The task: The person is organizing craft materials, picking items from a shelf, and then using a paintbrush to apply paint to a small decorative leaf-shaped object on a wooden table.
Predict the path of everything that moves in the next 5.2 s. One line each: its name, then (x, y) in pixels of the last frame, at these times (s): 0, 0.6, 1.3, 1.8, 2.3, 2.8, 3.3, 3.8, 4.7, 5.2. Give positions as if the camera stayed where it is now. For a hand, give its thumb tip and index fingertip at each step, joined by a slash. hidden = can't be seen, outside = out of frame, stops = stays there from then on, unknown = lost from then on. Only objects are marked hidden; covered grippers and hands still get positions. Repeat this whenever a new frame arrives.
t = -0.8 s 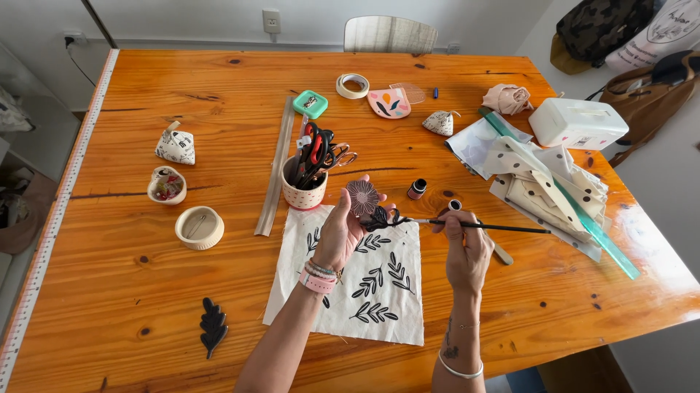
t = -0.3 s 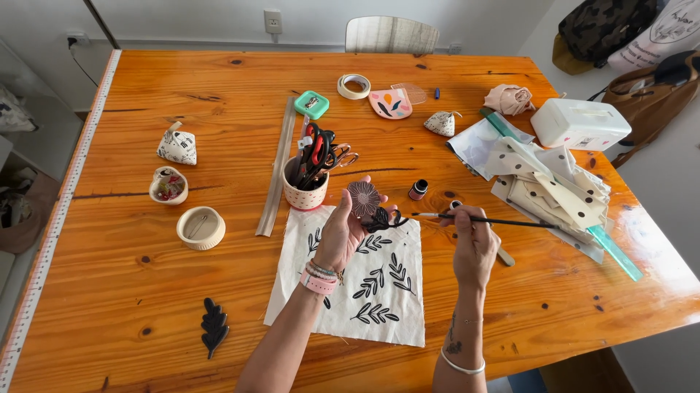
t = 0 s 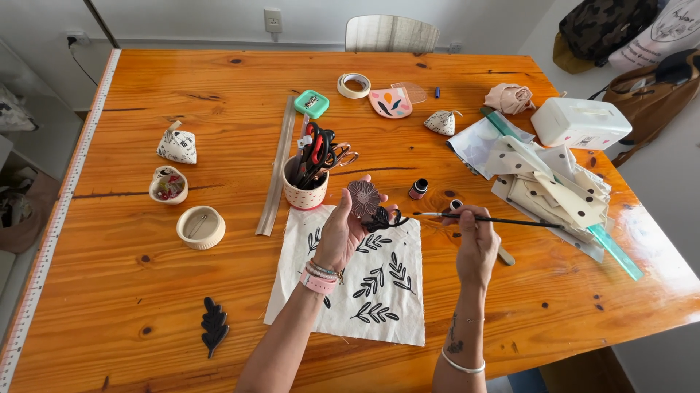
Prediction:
thin black paintbrush: (487, 219) (461, 231) (456, 216) (464, 222) (458, 220) (452, 226) (443, 233) (449, 229) (439, 233) (453, 236)
right hand: (469, 211)/(450, 216) (429, 219)/(417, 221) (431, 210)/(420, 216) (436, 215)/(423, 221) (428, 214)/(417, 219) (419, 214)/(408, 217) (412, 224)/(401, 227) (425, 222)/(415, 225) (417, 223)/(407, 227) (419, 225)/(410, 227)

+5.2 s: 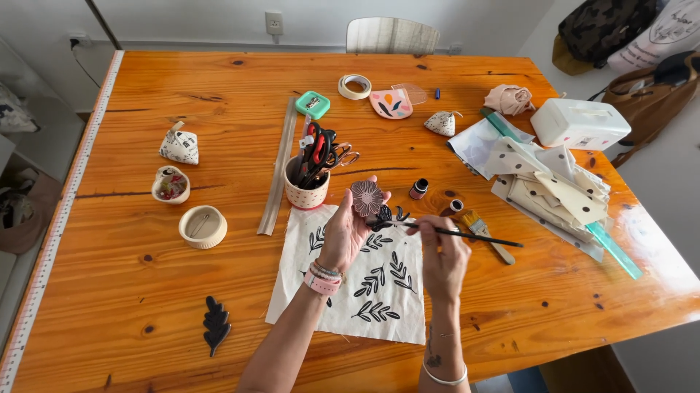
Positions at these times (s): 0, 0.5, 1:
thin black paintbrush: (454, 234) (447, 228) (515, 230)
right hand: (421, 223)/(411, 225) (423, 219)/(414, 221) (487, 211)/(476, 213)

